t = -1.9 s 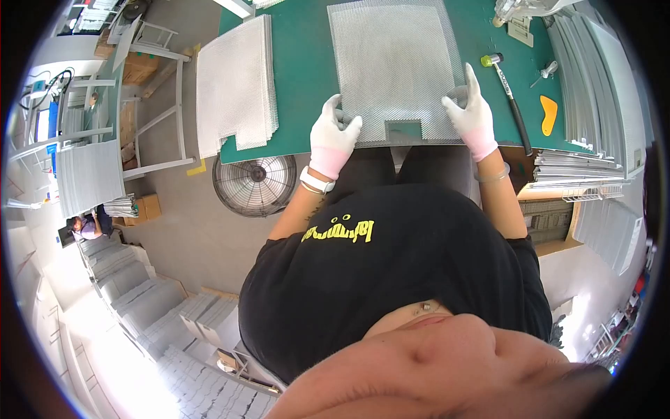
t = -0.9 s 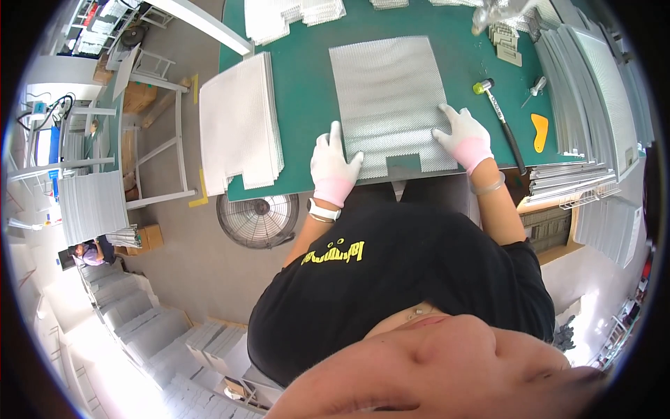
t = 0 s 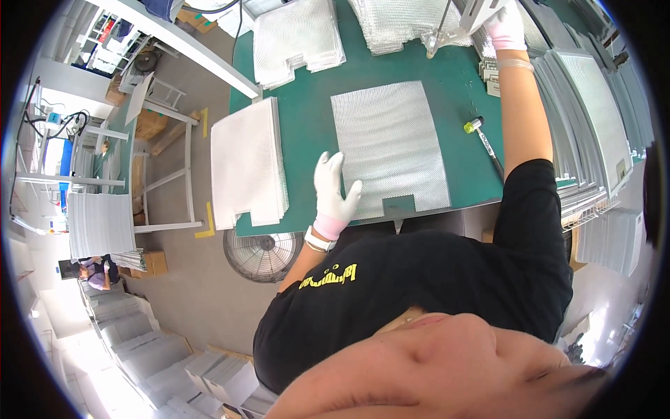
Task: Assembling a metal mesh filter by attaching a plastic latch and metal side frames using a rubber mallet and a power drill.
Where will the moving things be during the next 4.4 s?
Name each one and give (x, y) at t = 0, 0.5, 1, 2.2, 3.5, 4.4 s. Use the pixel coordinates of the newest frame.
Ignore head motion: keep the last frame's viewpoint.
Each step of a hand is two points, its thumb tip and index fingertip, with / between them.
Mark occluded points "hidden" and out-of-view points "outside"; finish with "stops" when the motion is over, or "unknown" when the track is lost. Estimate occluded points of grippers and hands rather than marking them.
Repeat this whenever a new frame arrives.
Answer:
notched metal mesh sheet: (419, 10) (375, 126) (387, 151) stops
left hand: (356, 181)/(337, 154) (350, 180)/(339, 157) (365, 186)/(336, 164) (360, 155)/(348, 129) (287, 63)/(279, 63) (283, 63)/(274, 62)
right hand: (519, 23)/(516, 4) (455, 166)/(452, 146) (444, 188)/(446, 164) (467, 174)/(467, 161) stops

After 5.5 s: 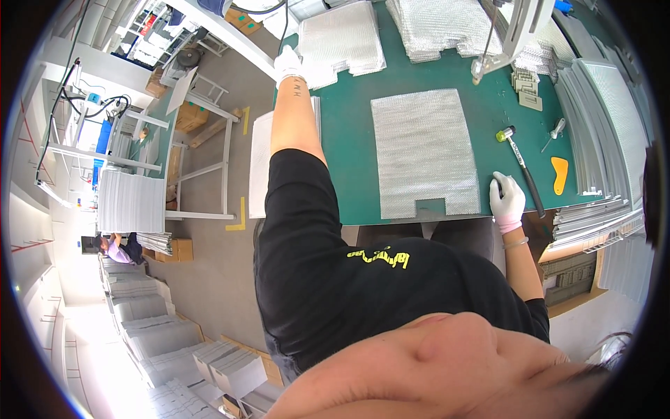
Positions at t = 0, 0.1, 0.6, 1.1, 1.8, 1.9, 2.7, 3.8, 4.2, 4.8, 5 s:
notched metal mesh sheet: (338, 38) (310, 37) (294, 36) (405, 140) (413, 155) (413, 155) (411, 151) (418, 151) (418, 151) hidden hidden
shiny notched metal mesh panel: hidden hidden hidden hidden hidden hidden hidden (533, 30) (377, 97) (420, 136) (415, 149)
left hand: (295, 49)/(289, 52) (269, 54)/(272, 53) (261, 81)/(263, 77) (381, 227)/(383, 195) (393, 195)/(367, 173) (392, 195)/(366, 173) (391, 195)/(365, 172) (381, 189)/(370, 160) (391, 181)/(388, 154) (398, 184)/(371, 155) (399, 186)/(373, 159)
right hand: (495, 181)/(496, 174) (488, 175)/(488, 168) (491, 176)/(491, 169) (475, 177)/(492, 130) (458, 186)/(474, 154) (459, 186)/(474, 155) (460, 181)/(470, 158) outside (427, 200)/(449, 154) (463, 180)/(478, 145) (459, 180)/(472, 150)

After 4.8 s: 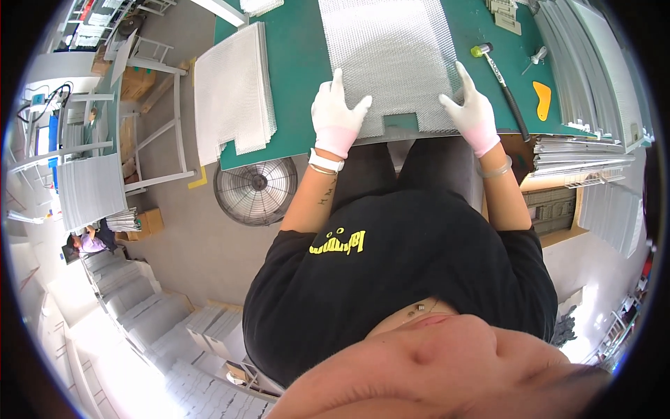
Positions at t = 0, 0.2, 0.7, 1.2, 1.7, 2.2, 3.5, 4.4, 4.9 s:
shiny notched metal mesh panel: (392, 54) (387, 68) (385, 69) (394, 80) (391, 78) (392, 82) (387, 85) stops
gray plastic latch: (508, 24) (508, 24) (508, 24) (517, 30) (408, 162) (408, 154) (403, 157) stops
left hand: (369, 100)/(337, 70) (369, 104)/(339, 76) (366, 102)/(337, 76) (376, 131)/(367, 105) (381, 145)/(389, 147) (383, 148)/(386, 145) (389, 151)/(399, 155) (397, 163)/(403, 158) (362, 148)/(367, 140)
right hand: (442, 98)/(458, 63) (436, 99)/(451, 69) (439, 94)/(446, 73) (508, 27)/(513, 23) (411, 159)/(408, 158) (411, 151)/(408, 155) (427, 146)/(424, 145) (417, 152)/(411, 152) (403, 156)/(397, 161)

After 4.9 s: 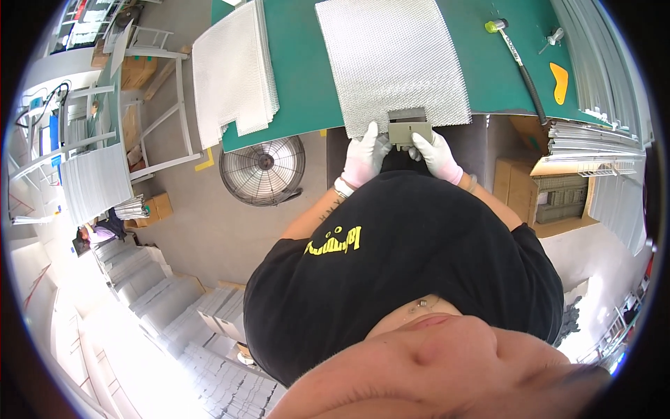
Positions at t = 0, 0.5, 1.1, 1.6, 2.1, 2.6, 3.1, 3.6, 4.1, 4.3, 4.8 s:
shiny notched metal mesh panel: (392, 60) (388, 59) (392, 57) (397, 66) (393, 67) (395, 73) (397, 72) (400, 73) (404, 82) stops
gray plastic latch: (409, 133) (410, 132) (412, 131) (426, 137) (427, 134) (434, 135) (433, 134) (435, 128) (441, 136) stops
left hand: (370, 125)/(375, 117) (373, 128)/(382, 123) (423, 97)/(432, 65) (433, 105)/(442, 71) (433, 104)/(439, 70) (424, 102)/(435, 77) (422, 112)/(434, 78) (411, 124)/(424, 90) (417, 132)/(429, 105) (427, 117)/(437, 97) (433, 125)/(447, 99)
right hand: (413, 134)/(406, 139) (412, 132)/(406, 137) (422, 124)/(409, 127) (428, 128)/(419, 135) (445, 119)/(429, 119) (450, 125)/(432, 124) (450, 123)/(433, 122) (448, 117)/(433, 116) (441, 122)/(433, 125) (442, 122)/(435, 123) (445, 126)/(439, 127)

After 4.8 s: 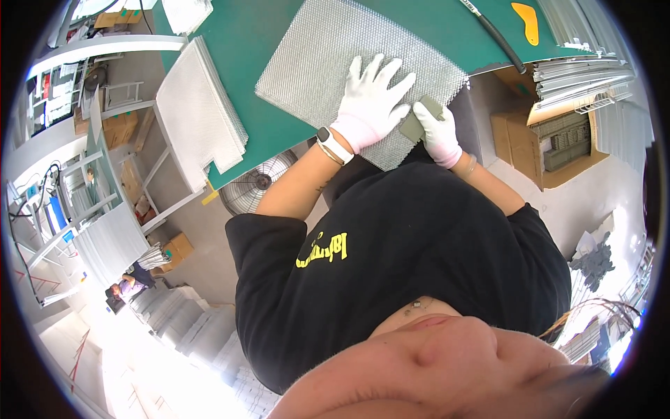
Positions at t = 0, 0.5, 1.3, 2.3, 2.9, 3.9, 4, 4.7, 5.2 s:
shiny notched metal mesh panel: (361, 75) (361, 67) (358, 54) hidden (362, 17) outside outside outside (353, 28)
gray plastic latch: (421, 119) (403, 115) (385, 108) (411, 122) hidden (344, 48) (344, 48) (344, 48) (341, 89)
bendable metal frame strip: hidden hidden hidden hidden (586, 107) (478, 70) (427, 56) (448, 101) (443, 102)
left hand: (406, 107)/(412, 76) (396, 97)/(411, 70) (283, 62)/(278, 54) unknown
right hand: (419, 104)/(414, 106) (395, 112)/(391, 128) (419, 46)/(425, 25) (415, 108)/(406, 106) (543, 109)/(542, 114) (471, 137)/(447, 142) (528, 93)/(501, 86) outside (432, 78)/(420, 55)

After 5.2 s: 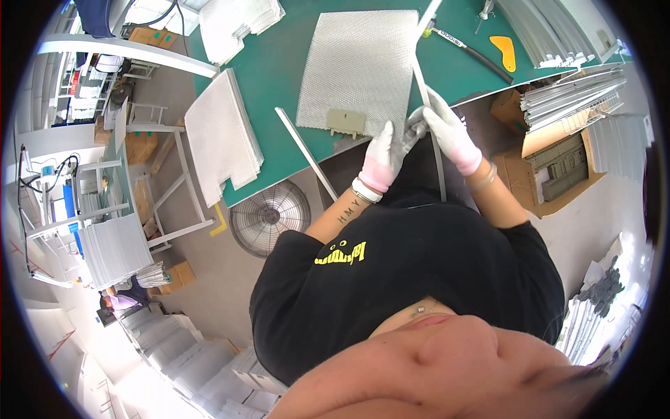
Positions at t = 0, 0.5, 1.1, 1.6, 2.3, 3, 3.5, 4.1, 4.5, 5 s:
shiny notched metal mesh panel: (359, 71) (342, 47) (342, 42) (339, 44) (327, 54) (286, 54) outside (296, 31) (309, 42) (323, 72)
gray plastic latch: (347, 122) (353, 82) (351, 74) (352, 76) (344, 87) (332, 128) (265, 54) (331, 92) (324, 105) (331, 112)
bendable metal frame strip: (433, 131) (436, 135) (436, 136) (436, 135) (437, 130) (422, 138) (379, 80) (397, 40) (389, 62) (402, 45)
left hand: (385, 121)/(404, 115) (399, 65)/(410, 61) (392, 55)/(406, 55) (394, 55)/(406, 57) (274, 109)/(291, 93) (278, 171)/(237, 152) (203, 106)/(197, 103) (293, 116)/(286, 105) (257, 105)/(249, 101) (294, 135)/(284, 101)
right hand: (422, 109)/(413, 92) (429, 108)/(422, 88) (426, 114)/(424, 90) (425, 102)/(418, 83) (388, 58)/(394, 60) (397, 83)/(382, 58) (333, 6)/(356, 8) (377, 66)/(371, 53) (382, 24)/(376, 15) (376, 77)/(363, 52)

